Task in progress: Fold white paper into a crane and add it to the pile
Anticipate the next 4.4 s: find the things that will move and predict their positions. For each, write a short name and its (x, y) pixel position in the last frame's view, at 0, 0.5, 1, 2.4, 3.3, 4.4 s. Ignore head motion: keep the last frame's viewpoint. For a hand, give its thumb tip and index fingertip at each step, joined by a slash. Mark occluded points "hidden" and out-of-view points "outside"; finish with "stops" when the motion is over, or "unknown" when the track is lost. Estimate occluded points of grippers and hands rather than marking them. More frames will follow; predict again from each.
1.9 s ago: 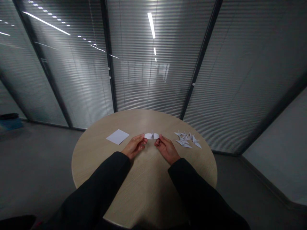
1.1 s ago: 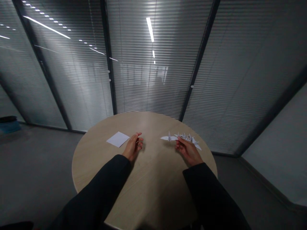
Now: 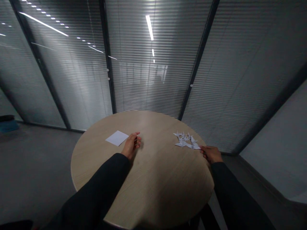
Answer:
left hand: (137, 134)/(139, 134) (137, 133)/(139, 133) (144, 145)/(142, 138) unknown

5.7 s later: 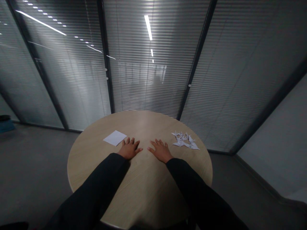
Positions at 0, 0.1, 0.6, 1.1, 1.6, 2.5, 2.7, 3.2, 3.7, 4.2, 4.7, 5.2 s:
left hand: (142, 149)/(140, 142) (142, 148)/(141, 143) (137, 141)/(137, 147) (137, 135)/(135, 143) (139, 142)/(140, 138) (135, 149)/(138, 144) (128, 142)/(132, 140) (139, 147)/(139, 140) (137, 147)/(137, 140) (139, 149)/(138, 141) (139, 149)/(139, 142) unknown
right hand: (149, 147)/(151, 142) (151, 146)/(151, 143) (156, 143)/(153, 143) (157, 141)/(157, 145) (157, 141)/(155, 141) (155, 145)/(155, 139) (155, 147)/(154, 141) (150, 146)/(151, 137) (147, 148)/(148, 141) stops

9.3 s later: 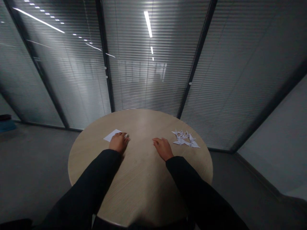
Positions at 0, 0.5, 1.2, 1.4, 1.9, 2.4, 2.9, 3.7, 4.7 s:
white square paper sheet: (114, 134) (115, 134) (118, 134) (114, 133) (115, 135) (120, 126) (141, 134) (144, 137) (141, 145)
right hand: (154, 142)/(152, 140) (155, 141)/(152, 140) (155, 141)/(152, 140) (155, 141)/(152, 140) (155, 141)/(152, 139) (155, 140)/(152, 138) (153, 135)/(155, 129) (146, 138)/(146, 137) (143, 141)/(143, 146)

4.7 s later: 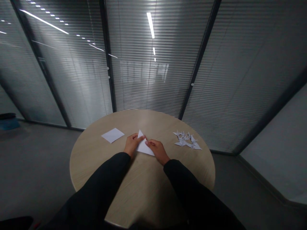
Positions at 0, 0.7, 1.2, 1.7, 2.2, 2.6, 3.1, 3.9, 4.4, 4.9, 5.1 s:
white square paper sheet: (144, 146) (136, 140) (139, 138) (139, 142) (141, 146) (144, 145) (146, 146) (146, 146) (146, 141) stops
left hand: (146, 136)/(144, 138) (134, 130)/(132, 131) unknown
right hand: (145, 142)/(145, 147) (145, 143)/(146, 149) (150, 142)/(150, 148) (149, 144)/(146, 137) (146, 147)/(145, 148) (148, 144)/(149, 146) (148, 142)/(149, 145) (149, 142)/(150, 145) (148, 142)/(149, 138) stops

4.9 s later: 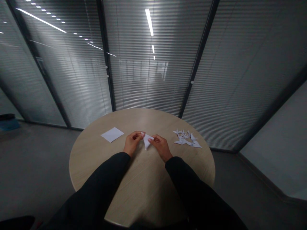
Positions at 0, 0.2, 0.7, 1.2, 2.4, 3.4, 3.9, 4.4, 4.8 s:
white square paper sheet: (147, 141) (147, 140) (145, 139) (144, 141) (145, 139) (145, 138) (142, 137) (140, 136) (143, 135)
left hand: (145, 135)/(144, 134) (145, 134)/(145, 135) (143, 133)/(142, 133) (144, 133)/(143, 134) (142, 133)/(141, 134) (141, 131)/(140, 133) (138, 130)/(137, 132) (135, 130)/(134, 132) (140, 131)/(140, 130)
right hand: (148, 139)/(149, 139) (149, 139)/(149, 139) (149, 140)/(152, 135) (148, 141)/(150, 141) (148, 139)/(148, 141) (145, 142)/(145, 142) (142, 144)/(142, 144) (141, 145)/(142, 144) (143, 144)/(144, 143)

